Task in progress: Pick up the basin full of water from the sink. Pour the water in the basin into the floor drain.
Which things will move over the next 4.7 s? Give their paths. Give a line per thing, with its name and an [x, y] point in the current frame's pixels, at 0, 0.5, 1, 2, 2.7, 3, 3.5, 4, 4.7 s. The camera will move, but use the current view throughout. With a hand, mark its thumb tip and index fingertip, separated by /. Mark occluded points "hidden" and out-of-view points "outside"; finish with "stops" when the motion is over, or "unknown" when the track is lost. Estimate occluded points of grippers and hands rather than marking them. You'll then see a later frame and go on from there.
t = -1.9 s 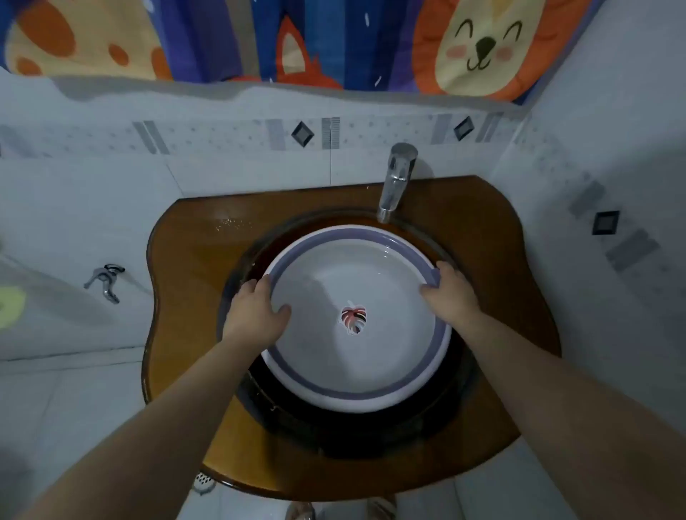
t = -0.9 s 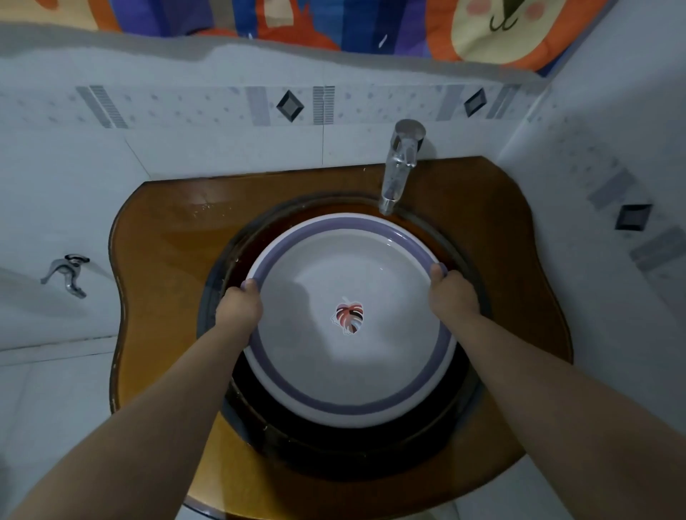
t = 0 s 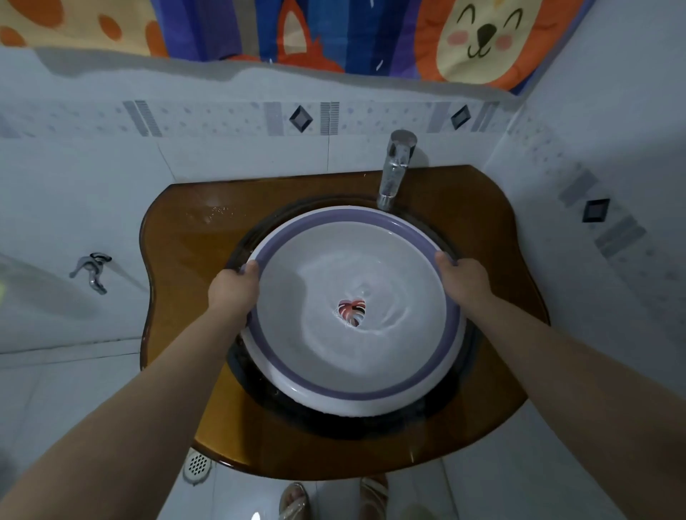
white basin with purple rim: [352, 310] [352, 323] [319, 335] [10, 463] outside outside outside [76, 519] [132, 475]
left hand: [251, 261]/[249, 289] [238, 263]/[238, 294] [169, 266]/[179, 300] outside outside outside outside outside outside
right hand: [438, 250]/[442, 272] [445, 256]/[454, 277] [427, 241]/[423, 262] [59, 280]/[90, 298] outside outside outside/[1, 462] [66, 441]/[84, 447] [126, 408]/[140, 415]

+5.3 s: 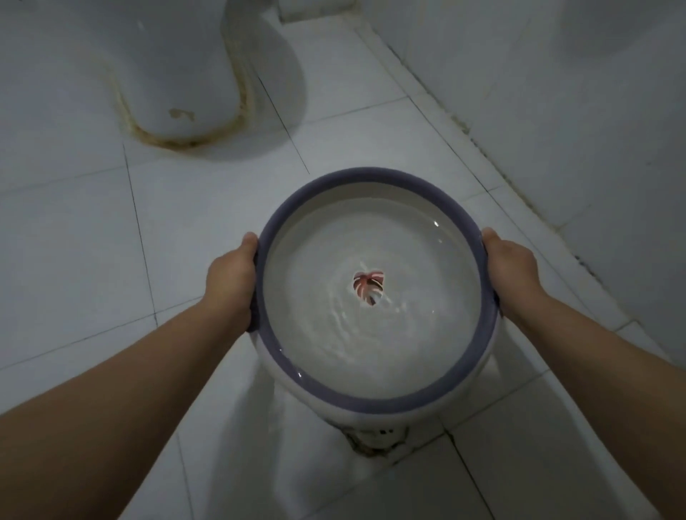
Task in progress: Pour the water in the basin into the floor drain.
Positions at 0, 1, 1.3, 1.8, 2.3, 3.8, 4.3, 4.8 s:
left hand: [252, 232]/[268, 259] [265, 232]/[277, 255] [260, 237]/[274, 260] [259, 242]/[268, 262] [253, 245]/[266, 269] [241, 248]/[260, 281] [235, 249]/[258, 279] [235, 247]/[257, 274]
right hand: [486, 227]/[474, 256] [497, 240]/[486, 266] [497, 244]/[491, 269] [499, 246]/[493, 270] [498, 246]/[495, 272] [499, 246]/[490, 274] [494, 240]/[486, 269] [493, 235]/[497, 268]

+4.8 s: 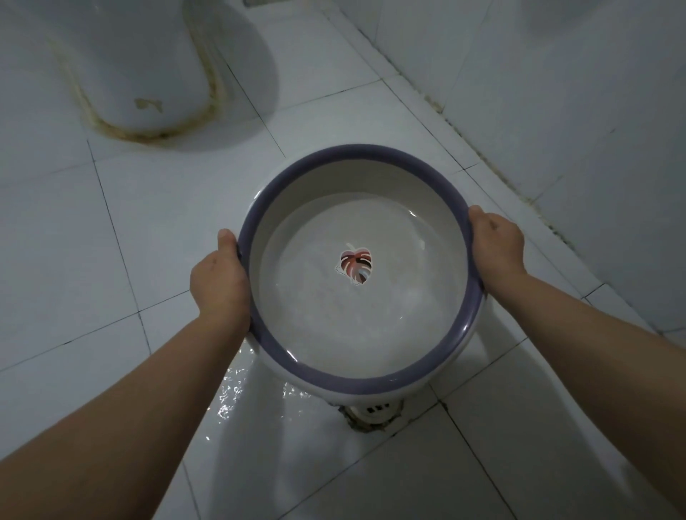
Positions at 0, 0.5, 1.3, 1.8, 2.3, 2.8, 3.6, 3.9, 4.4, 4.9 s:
right hand: [473, 207]/[478, 239] [478, 203]/[478, 234] [481, 200]/[473, 227] [481, 200]/[474, 230] [483, 201]/[479, 233] [487, 204]/[481, 235] [489, 207]/[487, 239] [491, 208]/[482, 236] [493, 210]/[481, 238] [497, 214]/[493, 247]

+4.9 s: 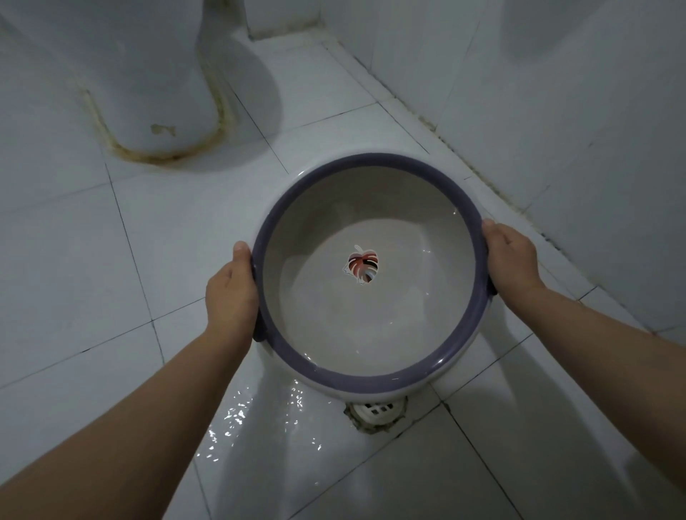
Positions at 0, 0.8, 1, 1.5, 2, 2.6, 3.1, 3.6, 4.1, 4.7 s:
white basin with purple rim: [370, 272] [371, 274] [371, 274] [371, 276] [371, 278] [370, 281] [370, 282] stops
left hand: [233, 243]/[256, 278] [240, 249]/[257, 279] [244, 252]/[257, 279] [240, 261]/[254, 278] [238, 264]/[256, 277] [234, 270]/[255, 282] [236, 278]/[254, 290] [237, 285]/[240, 302] [232, 288]/[238, 306] [234, 294]/[235, 312]
right hand: [487, 220]/[485, 250] [490, 219]/[481, 246] [492, 218]/[480, 242] [492, 221]/[481, 243] [495, 222]/[479, 245] [501, 216]/[476, 243] [501, 221]/[485, 250] [501, 221]/[489, 251] [502, 224]/[488, 250] [507, 226]/[497, 255]

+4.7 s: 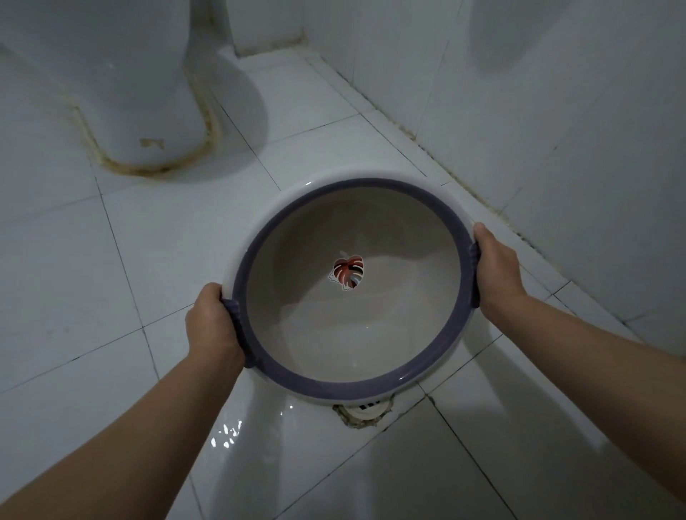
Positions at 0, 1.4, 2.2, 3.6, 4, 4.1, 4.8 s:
white basin with purple rim: [353, 284] [354, 278] [357, 279] [370, 278] [371, 277] [372, 278] [367, 275]
left hand: [222, 295]/[223, 311] [225, 297]/[232, 307] [224, 297]/[233, 301] [218, 296]/[213, 308] stops
right hand: [477, 224]/[469, 252] [478, 245]/[476, 260] [486, 253]/[489, 267] [520, 259]/[519, 270] [526, 257]/[524, 271] [527, 259]/[527, 272] [521, 257]/[510, 259]

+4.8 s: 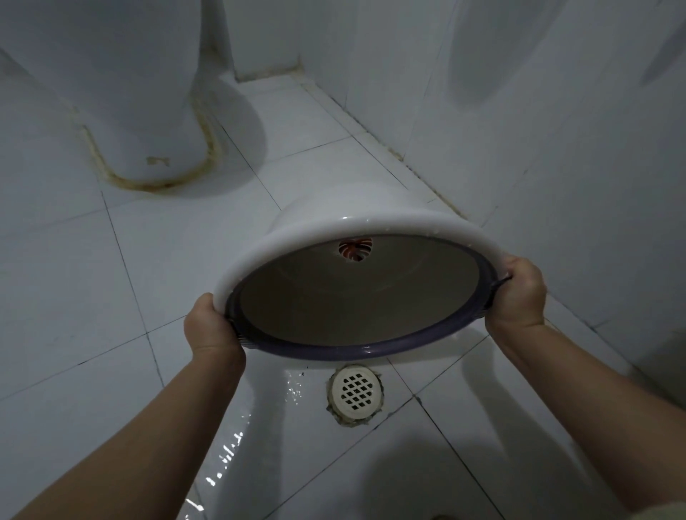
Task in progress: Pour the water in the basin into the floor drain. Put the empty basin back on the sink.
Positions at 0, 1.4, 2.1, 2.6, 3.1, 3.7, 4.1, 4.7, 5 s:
white basin with purple rim: [359, 281] [335, 297] [306, 222] outside hidden hidden hidden hidden hidden
left hand: [219, 303]/[219, 309] [213, 250]/[226, 285] [180, 140]/[181, 169] outside unknown
right hand: [490, 266]/[482, 267] [438, 241]/[428, 258] [409, 149]/[407, 173] outside unknown

